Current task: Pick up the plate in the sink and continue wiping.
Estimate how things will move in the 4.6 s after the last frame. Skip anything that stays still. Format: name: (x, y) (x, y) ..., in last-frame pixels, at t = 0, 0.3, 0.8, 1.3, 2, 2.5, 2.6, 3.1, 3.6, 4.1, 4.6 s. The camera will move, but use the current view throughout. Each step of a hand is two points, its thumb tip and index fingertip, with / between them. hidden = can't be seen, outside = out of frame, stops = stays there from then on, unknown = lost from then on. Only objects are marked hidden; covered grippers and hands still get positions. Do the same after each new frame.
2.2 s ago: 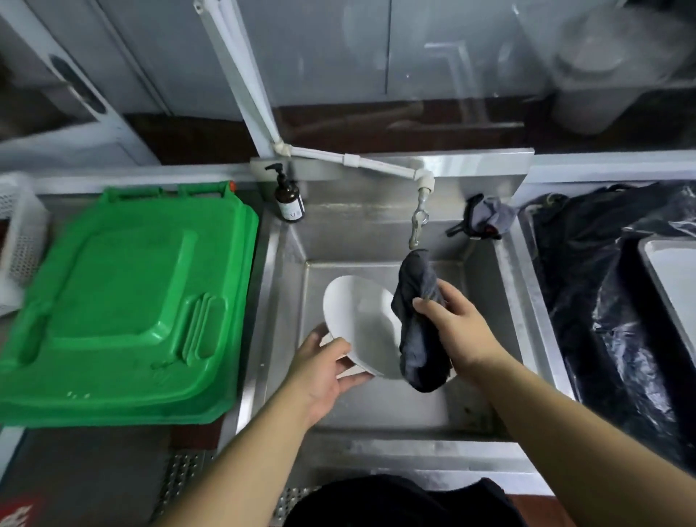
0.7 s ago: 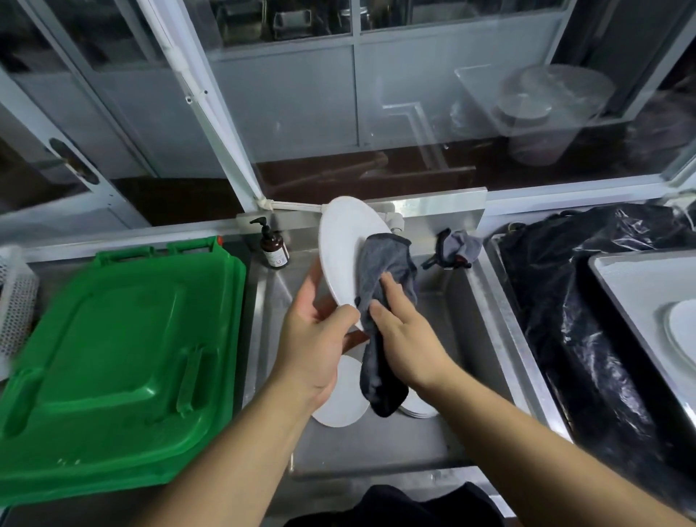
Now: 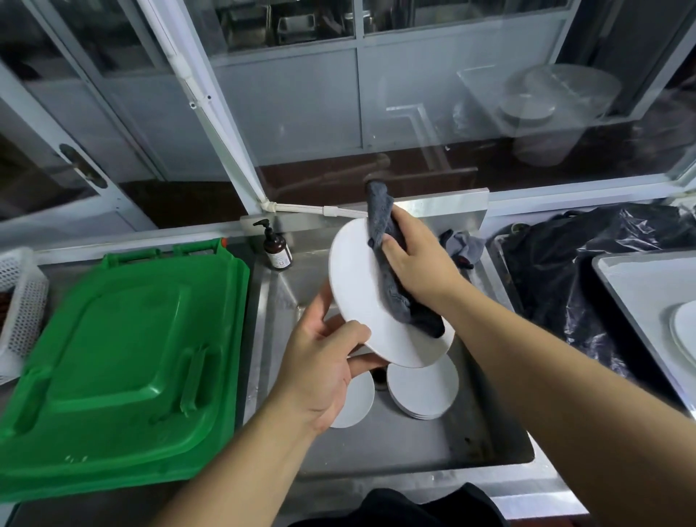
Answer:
white round plate: (386, 293) (374, 279) (375, 285) (386, 293) (390, 283) (392, 295) (389, 290) (390, 295) (392, 279) (395, 295) (392, 273)
dark gray cloth: (397, 266) (422, 289) (427, 287) (432, 314) (420, 317) (445, 297) (439, 295) (438, 314) (431, 300) (449, 309) (425, 305)
left hand: (369, 337)/(360, 278) (358, 331)/(342, 270) (333, 290)/(342, 283) (355, 302)/(349, 286) (358, 301)/(362, 315) (349, 279)/(348, 292) (348, 277)/(353, 289) (366, 305)/(358, 302) (350, 277)/(357, 296) (356, 286)/(359, 284) (348, 282)/(357, 292)
right hand: (384, 236)/(380, 210) (408, 253)/(407, 255) (415, 249)/(418, 252) (428, 276)/(427, 279) (429, 285)/(428, 294) (436, 253)/(437, 256) (440, 251)/(441, 259) (438, 275)/(437, 280) (441, 267)/(441, 275) (445, 265)/(443, 270) (439, 272)/(439, 281)

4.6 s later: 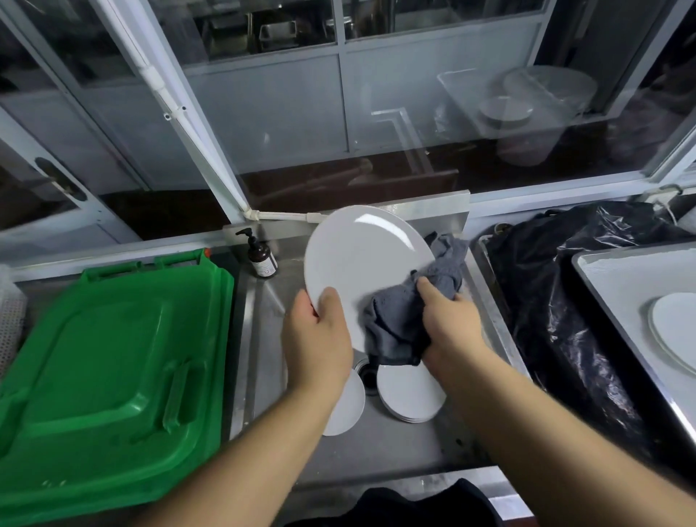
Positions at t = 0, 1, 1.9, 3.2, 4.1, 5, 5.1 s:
white round plate: (371, 280) (373, 294) (390, 277) (398, 297) (380, 286) (368, 303) (372, 305)
dark gray cloth: (406, 311) (410, 326) (425, 312) (418, 297) (447, 328) (447, 312) (449, 313)
left hand: (325, 292)/(334, 301) (344, 307)/(349, 309) (380, 307)/(367, 271) (407, 347)/(398, 268) (322, 282)/(309, 282) (322, 307)/(333, 282) (333, 303)/(343, 287)
right hand: (418, 277)/(419, 286) (420, 289)/(420, 295) (432, 278)/(428, 290) (411, 237)/(381, 268) (437, 268)/(414, 267) (432, 280)/(416, 281) (434, 278)/(420, 275)

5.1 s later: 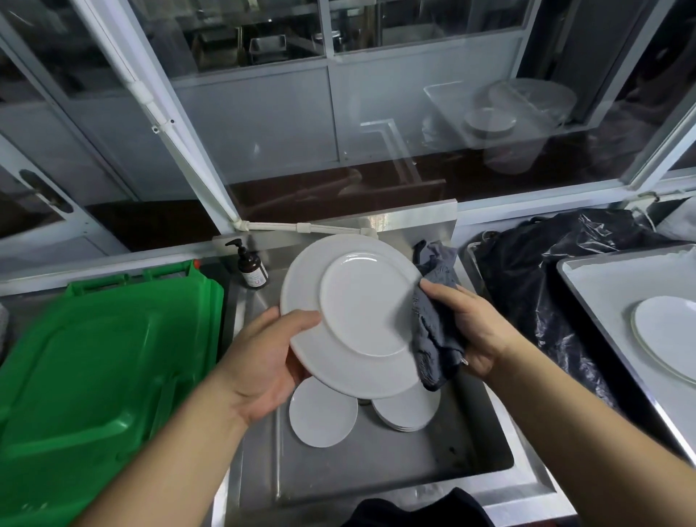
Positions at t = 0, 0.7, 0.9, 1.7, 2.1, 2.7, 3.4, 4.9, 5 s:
white round plate: (360, 315) (368, 296) (369, 312) (360, 315) (358, 287) (370, 308) (356, 310) (369, 298) (373, 302)
dark gray cloth: (436, 322) (432, 314) (443, 312) (431, 319) (408, 313) (440, 306) (421, 323) (413, 327) (421, 327)
left hand: (321, 314)/(331, 298) (338, 311)/(346, 298) (326, 293)/(330, 289) (302, 279)/(320, 272) (314, 282)/(316, 264) (328, 278)/(332, 272) (303, 281)/(314, 269) (356, 309)/(353, 295) (360, 326)/(358, 307)
right hand: (421, 287)/(408, 284) (430, 271)/(409, 277) (424, 266)/(407, 275) (421, 269)/(404, 278) (418, 267)/(398, 277) (428, 257)/(410, 267) (417, 279)/(398, 288) (423, 285)/(401, 298) (426, 283)/(411, 296)

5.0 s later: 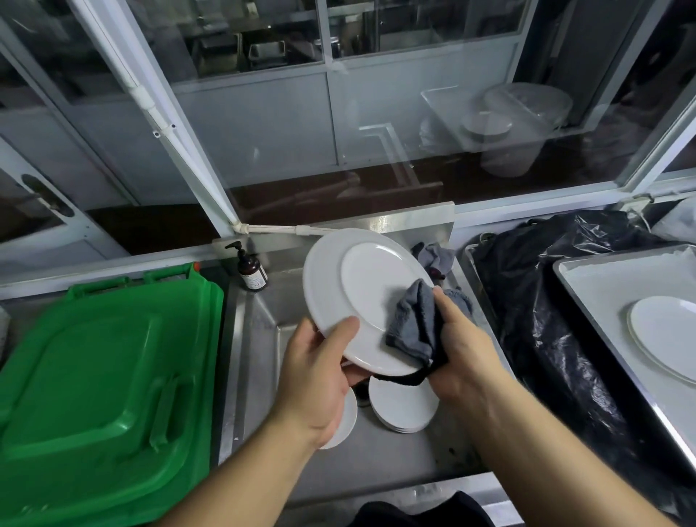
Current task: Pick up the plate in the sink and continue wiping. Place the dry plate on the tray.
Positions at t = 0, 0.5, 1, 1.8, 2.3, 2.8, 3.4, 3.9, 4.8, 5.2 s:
white round plate: (371, 301) (363, 283) (373, 314) (363, 302) (397, 313) (405, 330) (388, 354) (478, 463) hidden hidden
dark gray cloth: (418, 326) (395, 337) (391, 292) (386, 301) (426, 291) (477, 312) (466, 386) outside hidden hidden
left hand: (357, 324)/(356, 306) (369, 318)/(373, 304) (377, 345)/(388, 328) (382, 345)/(390, 326) (407, 365)/(392, 379) (352, 393)/(401, 353) (321, 358)/(340, 347) (402, 420)/(428, 426) outside outside
right hand: (423, 283)/(408, 296) (390, 316)/(388, 297) (376, 275)/(366, 264) (365, 301)/(357, 282) (417, 231)/(396, 247) (439, 293)/(431, 305) (441, 354)/(438, 346) (554, 517)/outside unknown

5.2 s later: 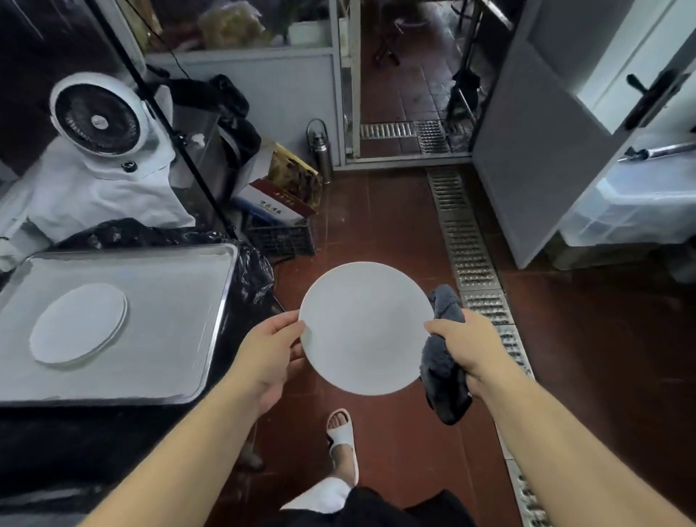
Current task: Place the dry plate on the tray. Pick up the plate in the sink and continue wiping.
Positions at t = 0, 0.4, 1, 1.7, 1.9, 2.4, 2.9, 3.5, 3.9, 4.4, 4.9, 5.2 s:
white round plate: (367, 328) (342, 237) (270, 191) (146, 278) (111, 294) (80, 308) (81, 317) (79, 319) (79, 317) (79, 317) (79, 317) hidden
dark gray cloth: (445, 356) (409, 261) (326, 183) (188, 233) (155, 249) (127, 268) (126, 279) (121, 277) (127, 259) (117, 282) (104, 522) outside
left hand: (304, 323)/(313, 314) (293, 232)/(303, 226) (233, 207)/(235, 195) (117, 320)/(115, 319) (84, 340)/(79, 335) (54, 352)/(42, 337) (52, 362)/(60, 356) (49, 364)/(65, 363) (52, 357)/(36, 372) (83, 404)/(48, 432) outside outside
right hand: (428, 328)/(435, 328) (394, 236)/(403, 240) (307, 173)/(317, 176) (166, 236)/(176, 233) (133, 252)/(144, 247) (108, 271)/(110, 267) (109, 280)/(108, 278) (99, 285)/(105, 277) (104, 262)/(109, 257) (102, 293)/(103, 283) outside/(115, 511) outside

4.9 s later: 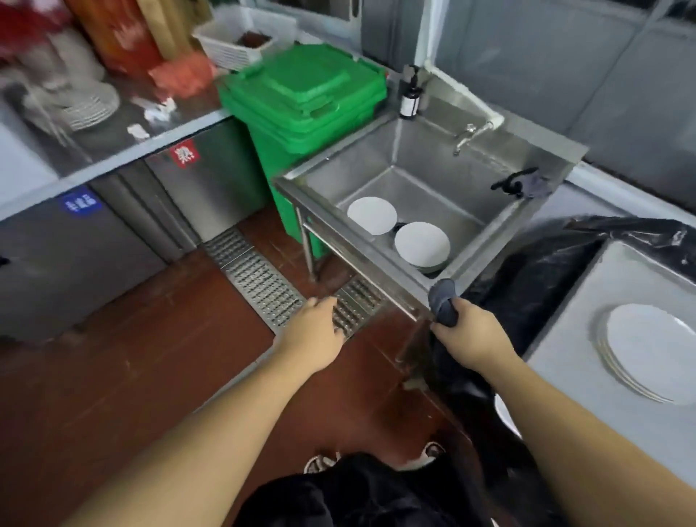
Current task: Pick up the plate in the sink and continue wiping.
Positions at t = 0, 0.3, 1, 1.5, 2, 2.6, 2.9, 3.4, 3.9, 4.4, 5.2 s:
dark gray cloth: (444, 315) (351, 305) (366, 195) (404, 193) (396, 212) (396, 226) (395, 226) (396, 224) (396, 197) (414, 140) (429, 68)
white round plate: (372, 216) (372, 216) (372, 216) (372, 216) (372, 216) (372, 216) (372, 215) (374, 204) (369, 175) (386, 134) (427, 97)
left hand: (339, 324)/(333, 295) (272, 317)/(266, 288) (323, 193)/(318, 172) (357, 178)/(361, 169) (352, 191)/(359, 192) (348, 219)/(343, 221) (350, 221)/(351, 222) (355, 211)/(359, 207) (357, 175)/(359, 175) (370, 132)/(374, 129) (404, 95)/(424, 77)
right hand: (430, 325)/(446, 322) (340, 305)/(352, 301) (361, 190)/(365, 187) (401, 184)/(406, 185) (396, 198)/(405, 206) (404, 218)/(406, 221) (403, 216)/(404, 224) (406, 213)/(407, 222) (408, 185)/(414, 191) (414, 128)/(419, 131) (428, 71)/(432, 42)

